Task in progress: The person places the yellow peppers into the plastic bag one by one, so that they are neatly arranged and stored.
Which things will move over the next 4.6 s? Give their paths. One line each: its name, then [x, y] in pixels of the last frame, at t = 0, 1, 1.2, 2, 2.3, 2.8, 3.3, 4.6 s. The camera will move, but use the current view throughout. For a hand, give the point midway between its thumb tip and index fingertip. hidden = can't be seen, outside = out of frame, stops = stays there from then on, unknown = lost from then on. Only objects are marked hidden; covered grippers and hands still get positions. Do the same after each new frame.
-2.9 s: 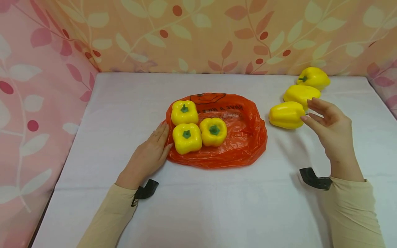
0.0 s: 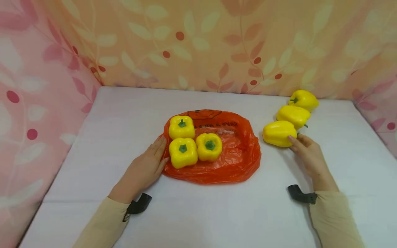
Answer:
yellow bell pepper: [280, 134] [279, 133] [279, 133] [283, 131] [284, 130] [282, 125] [275, 119] [243, 112]
right hand: [292, 135] [292, 134] [290, 134] [293, 130] [295, 130] [293, 125] [287, 120] [253, 112]

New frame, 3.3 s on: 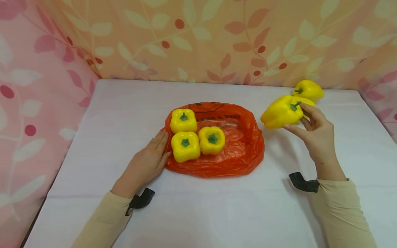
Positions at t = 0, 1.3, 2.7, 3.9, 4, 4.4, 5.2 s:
yellow bell pepper: [282, 112] [248, 105] [215, 108] [207, 113] stops
right hand: [292, 113] [257, 105] [222, 107] [212, 112] stops

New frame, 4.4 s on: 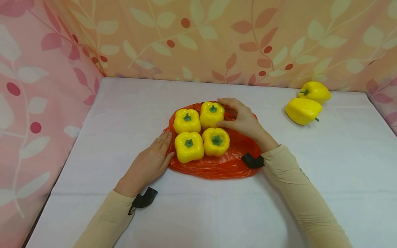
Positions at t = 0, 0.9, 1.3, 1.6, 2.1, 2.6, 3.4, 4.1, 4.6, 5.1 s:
right hand: [216, 111] [215, 113] [217, 113] [221, 111] [245, 111] [266, 112] [284, 107] [299, 105] [311, 103] [325, 105]

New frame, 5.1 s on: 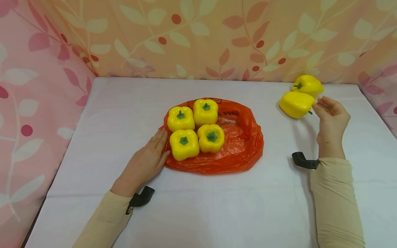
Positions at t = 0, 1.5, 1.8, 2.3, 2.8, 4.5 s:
yellow bell pepper: [297, 105] [297, 104] [298, 104] [297, 105] [296, 107] [292, 112]
right hand: [318, 99] [309, 105] [309, 105] [310, 104] [308, 104] [294, 107]

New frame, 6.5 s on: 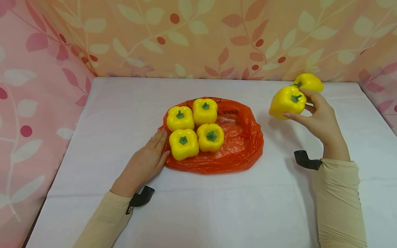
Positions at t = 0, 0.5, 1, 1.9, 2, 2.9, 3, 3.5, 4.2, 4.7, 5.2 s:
yellow bell pepper: [287, 103] [285, 101] [272, 103] [239, 111] [239, 111] [231, 114] stops
right hand: [294, 100] [291, 99] [276, 102] [242, 109] [241, 109] [233, 114] [232, 115] [232, 114] [235, 112] [239, 109] [245, 106]

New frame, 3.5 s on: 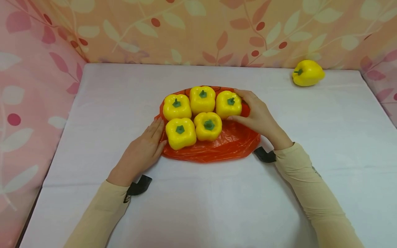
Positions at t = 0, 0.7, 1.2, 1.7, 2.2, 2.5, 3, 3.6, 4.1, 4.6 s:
right hand: [231, 103] [234, 101] [238, 98] [244, 95] [251, 90] [259, 87] [280, 79] [298, 74] [308, 72] [315, 70]

